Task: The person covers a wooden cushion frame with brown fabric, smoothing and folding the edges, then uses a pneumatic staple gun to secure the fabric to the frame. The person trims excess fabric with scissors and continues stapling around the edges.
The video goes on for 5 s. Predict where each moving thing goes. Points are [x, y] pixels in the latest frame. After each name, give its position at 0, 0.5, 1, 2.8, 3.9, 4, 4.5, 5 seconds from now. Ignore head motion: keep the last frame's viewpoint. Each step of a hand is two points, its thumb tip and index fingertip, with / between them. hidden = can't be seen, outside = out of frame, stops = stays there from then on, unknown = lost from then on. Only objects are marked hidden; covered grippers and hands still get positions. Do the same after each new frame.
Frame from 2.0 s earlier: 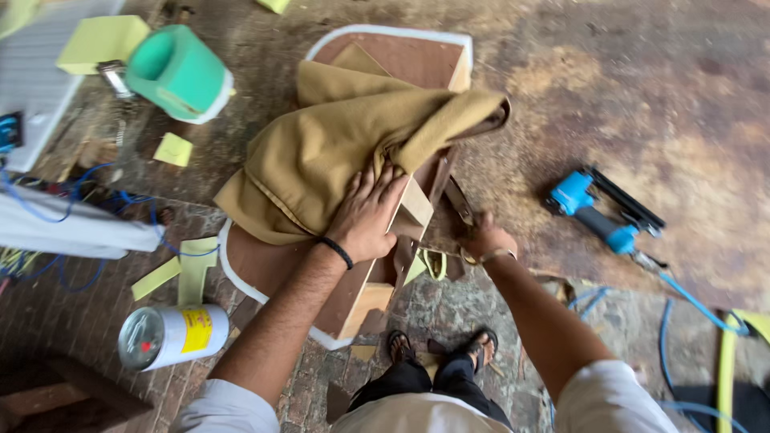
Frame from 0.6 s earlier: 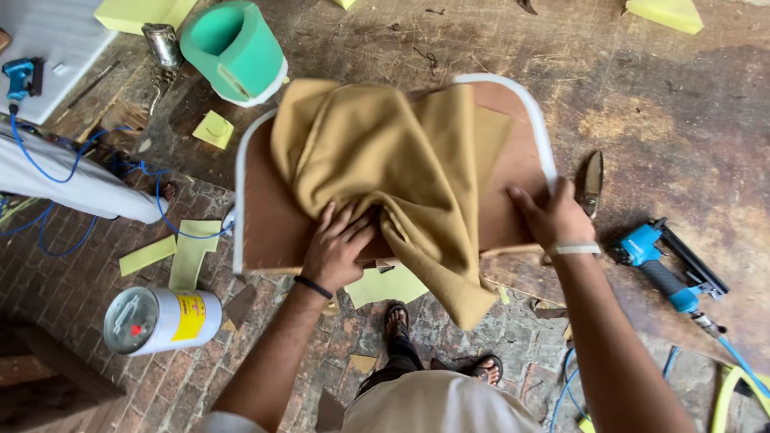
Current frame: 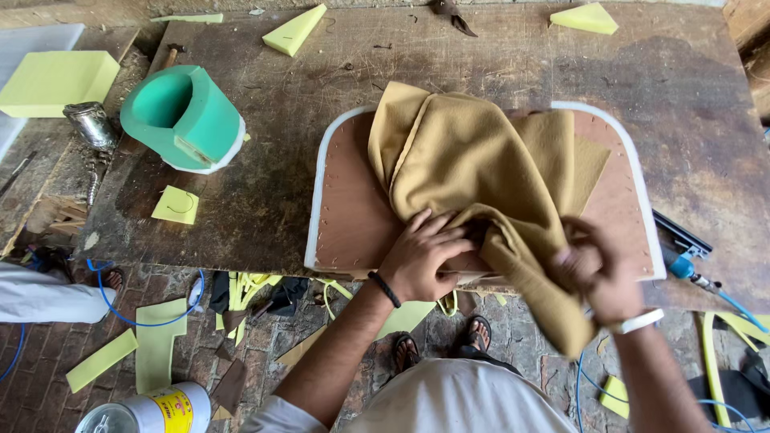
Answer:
brown fabric cover with tan backing: [487, 180] [484, 183] [494, 203] [451, 180] [494, 208] [491, 211] [481, 222] [461, 232]
left hand: [458, 275]/[471, 246] [418, 194]/[436, 178] [393, 158]/[388, 147] [198, 95]/[153, 83] [331, 138]/[337, 131] [352, 146]/[343, 133] [348, 144]/[347, 136] [351, 150]/[350, 159]
right hand: [561, 258]/[574, 220] [548, 202]/[549, 198] [569, 283]/[554, 191] outside [604, 126]/[589, 115] [610, 130]/[592, 110] [372, 144]/[369, 120] [376, 133]/[378, 132]

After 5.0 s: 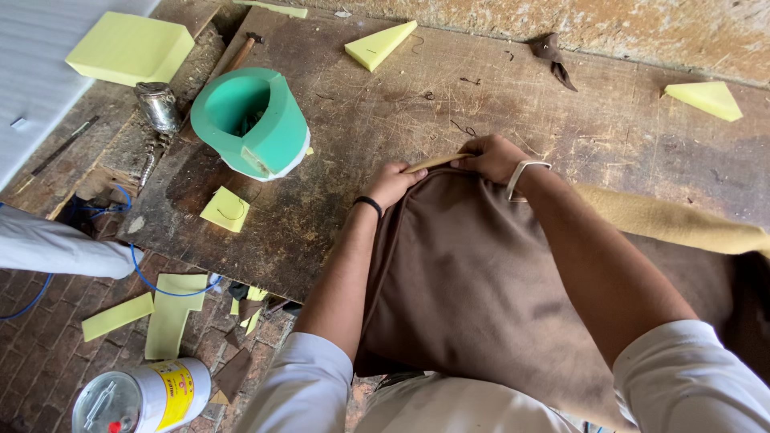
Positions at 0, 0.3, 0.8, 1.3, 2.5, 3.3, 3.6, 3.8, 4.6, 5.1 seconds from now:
brown fabric cover with tan backing: [523, 295] [523, 289] [535, 291] [534, 283] [532, 278] [522, 281] [514, 280] [514, 276] [527, 280] [567, 281]
left hand: [425, 174]/[420, 181] [408, 192]/[408, 203] [398, 207]/[400, 212] [388, 228]/[391, 223] [654, 260]/[650, 238] [664, 266]/[669, 230] [676, 244]/[655, 227] [677, 211]/[649, 214] [647, 270]/[648, 226] [606, 414]/[638, 339]
right hand: [458, 165]/[459, 161] [466, 173]/[461, 173] [424, 210]/[426, 163] [429, 228]/[436, 176] [698, 290]/[702, 271] [735, 267]/[731, 247] [713, 259]/[709, 250] [700, 250]/[674, 253] [658, 287]/[651, 295] [662, 332]/[701, 278]

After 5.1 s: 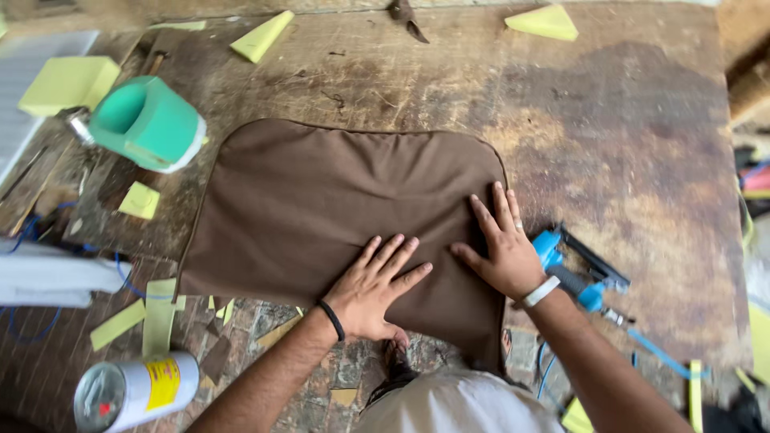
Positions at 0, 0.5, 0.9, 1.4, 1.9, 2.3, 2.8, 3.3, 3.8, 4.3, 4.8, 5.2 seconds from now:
brown fabric cover with tan backing: [349, 223] [340, 224] [350, 224] [352, 230] [353, 243] [351, 252] [386, 247] [393, 227] [388, 233] [359, 242] [353, 244] [345, 227]
left hand: [405, 334]/[427, 261] [385, 308]/[405, 291] [408, 309]/[399, 293] [397, 304]/[391, 296] [336, 320]/[349, 319] [342, 352]/[356, 341] [316, 169]/[310, 139] [267, 172]/[253, 152] [307, 174]/[317, 187] [291, 176]/[301, 185] [272, 218]/[279, 214] [304, 163]/[298, 125]
right hand: [451, 251]/[473, 194] [475, 341]/[492, 307] [512, 327]/[503, 302] [494, 325]/[500, 311] [502, 311]/[510, 296] [313, 188]/[330, 138] [254, 236]/[261, 194] [273, 183]/[291, 133] [245, 207]/[248, 162] [224, 249]/[228, 201] [214, 273]/[218, 224] [227, 320]/[227, 261]

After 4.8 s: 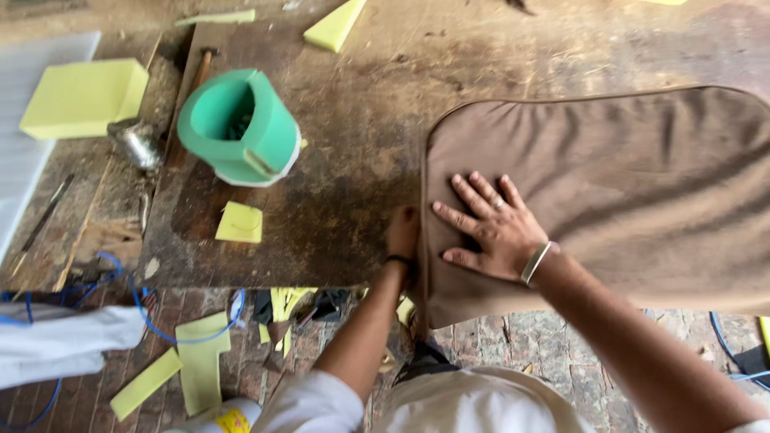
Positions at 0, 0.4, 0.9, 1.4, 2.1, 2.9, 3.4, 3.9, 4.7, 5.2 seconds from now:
brown fabric cover with tan backing: [596, 207] [594, 187] [561, 187] [563, 184] [599, 184] [569, 237] [566, 238] [563, 243] [604, 216] [594, 222]
blue pneumatic staple gun: outside outside outside outside outside outside outside outside outside [751, 204]
left hand: [418, 203]/[414, 201] [498, 129]/[486, 89] [697, 213]/[714, 165] [710, 232]/[715, 176] [677, 164]/[651, 120] [688, 220]/[654, 200] [676, 216]/[636, 197] [652, 210]/[623, 203] [647, 198]/[629, 219] [631, 196]/[617, 213]
right hand: [442, 258]/[430, 201] [477, 310]/[462, 241] [644, 279]/[633, 258] [652, 126]/[659, 81] [704, 155]/[677, 135] [613, 216]/[606, 230] [608, 228]/[603, 241] [603, 236]/[608, 250] [679, 242]/[674, 240] [725, 242]/[715, 215]

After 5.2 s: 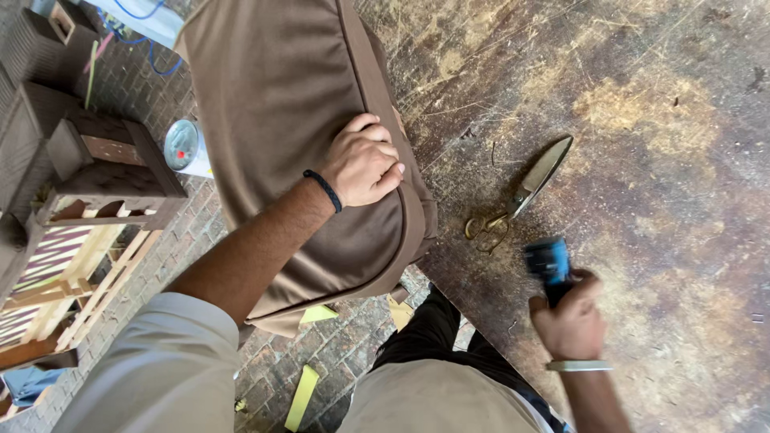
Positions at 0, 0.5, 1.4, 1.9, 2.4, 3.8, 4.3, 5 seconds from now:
brown fabric cover with tan backing: [301, 150] [295, 136] [309, 110] [308, 109] [300, 94] [301, 91] [306, 99] [297, 99]
blue pneumatic staple gun: [556, 277] [461, 207] [472, 93] [481, 80] [481, 80] [481, 80] [481, 80] [464, 82]
left hand: [397, 163]/[387, 172] [398, 166]/[386, 176] [358, 16]/outside outside outside [338, 16]/outside [335, 15]/outside [333, 15]/outside
right hand: [535, 295]/[571, 272] [445, 211]/[450, 215] [446, 119]/[465, 98] [359, 10]/[357, 30] outside/[353, 16] [354, 25]/[353, 41] [361, 38]/[366, 44] [448, 110]/[474, 97]

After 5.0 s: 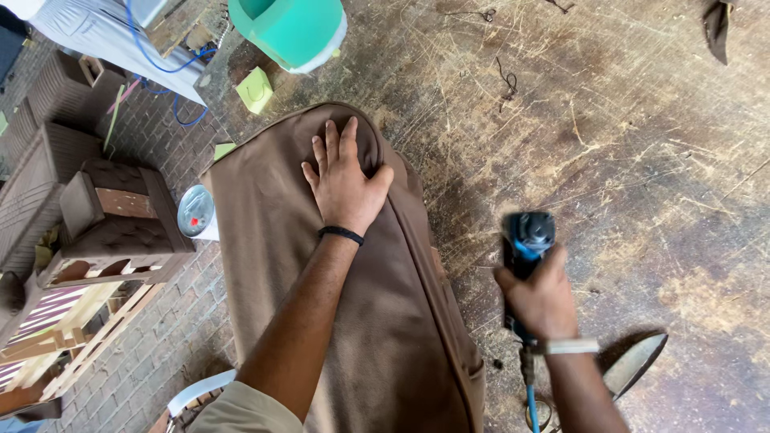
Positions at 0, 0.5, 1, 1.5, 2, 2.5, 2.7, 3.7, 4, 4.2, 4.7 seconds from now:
brown fabric cover with tan backing: [337, 274] [335, 271] [343, 298] [344, 302] [288, 338] [315, 320] [351, 343] [389, 406] [406, 390] [414, 367] [419, 334]
blue pneumatic staple gun: [526, 265] [460, 208] [554, 299] [588, 416] outside outside outside outside stops
left hand: [382, 169]/[350, 120] [381, 165]/[348, 118] [390, 158]/[349, 113] [307, 163]/[285, 111] [235, 130]/[244, 124] [217, 211]/[234, 196] [235, 236]/[253, 226] outside/[520, 425] [543, 265]/[557, 202] [624, 250]/[650, 190] [639, 409]/[747, 386]
right hand: [503, 276]/[533, 258] [455, 209]/[451, 208] [533, 298]/[552, 279] [579, 418]/[610, 383] outside outside outside outside outside/[649, 383] [715, 415]/[654, 362] [666, 319]/[666, 304]

